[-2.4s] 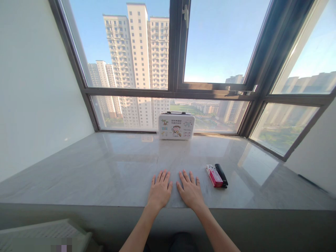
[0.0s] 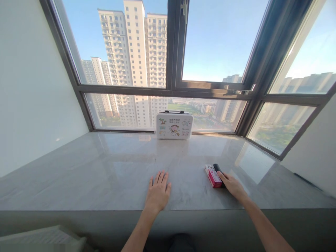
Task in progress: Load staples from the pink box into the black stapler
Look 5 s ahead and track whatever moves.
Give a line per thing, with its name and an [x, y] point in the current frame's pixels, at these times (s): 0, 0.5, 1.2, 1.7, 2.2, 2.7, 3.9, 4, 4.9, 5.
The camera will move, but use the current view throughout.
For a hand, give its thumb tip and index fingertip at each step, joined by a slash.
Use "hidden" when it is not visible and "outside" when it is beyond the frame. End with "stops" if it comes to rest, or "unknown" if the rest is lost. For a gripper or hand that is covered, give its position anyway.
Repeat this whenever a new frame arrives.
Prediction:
black stapler: [219, 174] [184, 175] [188, 177] [188, 181] [185, 177] [183, 180] [188, 181] stops
pink staple box: [216, 180] [176, 179] [170, 179] [172, 180] [180, 190] [178, 191] stops
pink staple box: hidden hidden [149, 171] [143, 184] stops
small white patterned box: [209, 169] [177, 167] [174, 165] stops
left hand: [170, 184]/[169, 174] [177, 175]/[169, 167] [152, 172]/[149, 171] [174, 180]/[173, 174] [183, 198]/[181, 183] [174, 199]/[175, 185] [173, 199]/[172, 189] [173, 199]/[173, 189] [171, 197]/[170, 189] [169, 192]/[166, 190]
right hand: [219, 172]/[218, 176] [185, 172]/[185, 174] [189, 174]/[188, 177] [188, 178]/[190, 177] [188, 178]/[184, 173] [195, 167]/[190, 169] [186, 184]/[186, 185] [179, 183]/[179, 183] [179, 190]/[179, 191] [185, 187]/[187, 191]

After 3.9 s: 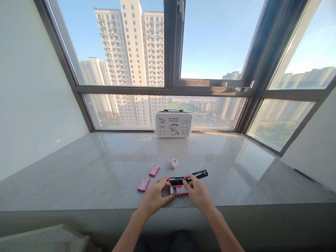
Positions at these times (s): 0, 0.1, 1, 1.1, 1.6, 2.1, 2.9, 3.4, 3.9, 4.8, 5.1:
black stapler: [188, 178] [188, 177] [187, 178] [188, 179] [188, 179] [180, 177] [178, 178] [178, 179] [194, 183] [147, 178] [146, 178]
pink staple box: [180, 190] [177, 190] [175, 189] [177, 190] [179, 189] [179, 189] [151, 185] [153, 184] hidden hidden hidden
small white patterned box: [174, 163] [174, 163] [174, 163] [174, 163] [174, 163] [174, 163] [174, 163] [174, 163] [175, 162] [142, 170] [141, 170]
left hand: [173, 197]/[172, 187] [174, 197]/[173, 187] [172, 195]/[170, 187] [169, 190]/[166, 188] [174, 186]/[175, 187] [179, 188]/[177, 183] [155, 187]/[150, 186] [157, 184]/[159, 169] [174, 172]/[173, 160] [141, 178]/[144, 170] [141, 177]/[144, 169]
right hand: [185, 181]/[186, 183] [179, 181]/[179, 182] [179, 188]/[179, 188] [185, 185]/[187, 189] [192, 185]/[198, 191] [180, 173]/[183, 171] [175, 180]/[178, 176] [178, 180]/[179, 177] [193, 179]/[191, 183] [147, 178]/[145, 176] [146, 179]/[144, 179]

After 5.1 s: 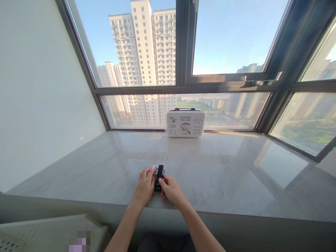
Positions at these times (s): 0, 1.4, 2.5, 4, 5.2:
left hand: [154, 176]/[157, 169] [151, 177]/[154, 169] [151, 177]/[155, 170] [192, 184]/[189, 173] [193, 186]/[190, 174]
right hand: [159, 179]/[157, 179] [160, 179]/[158, 180] [160, 179]/[158, 179] [208, 184]/[208, 173] unknown

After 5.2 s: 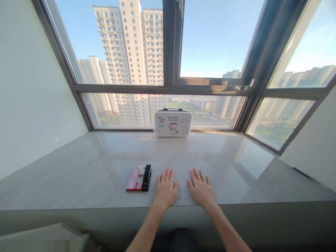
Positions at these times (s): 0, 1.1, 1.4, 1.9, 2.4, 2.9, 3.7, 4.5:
black stapler: [147, 178] [147, 178] [147, 178] [147, 178] [147, 178] [147, 178] [153, 178] [187, 174]

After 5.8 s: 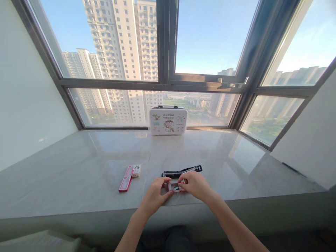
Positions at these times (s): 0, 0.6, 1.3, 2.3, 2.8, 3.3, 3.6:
black stapler: [182, 173] [182, 173] [182, 173] [181, 173] [170, 174] [192, 175] [193, 182]
pink staple box: [177, 187] [179, 186] [178, 187] [178, 186] [178, 186] [181, 186] [169, 184]
left hand: [172, 192]/[172, 180] [171, 189]/[169, 180] [168, 179]/[165, 174] [168, 180]/[166, 176] [168, 180]/[165, 178] [174, 190]/[189, 182] [169, 192]/[172, 175]
right hand: [181, 184]/[181, 184] [189, 185]/[188, 181] [176, 182]/[176, 181] [187, 176]/[187, 178] [171, 175]/[172, 172] [188, 171]/[190, 173] [193, 177]/[189, 181]

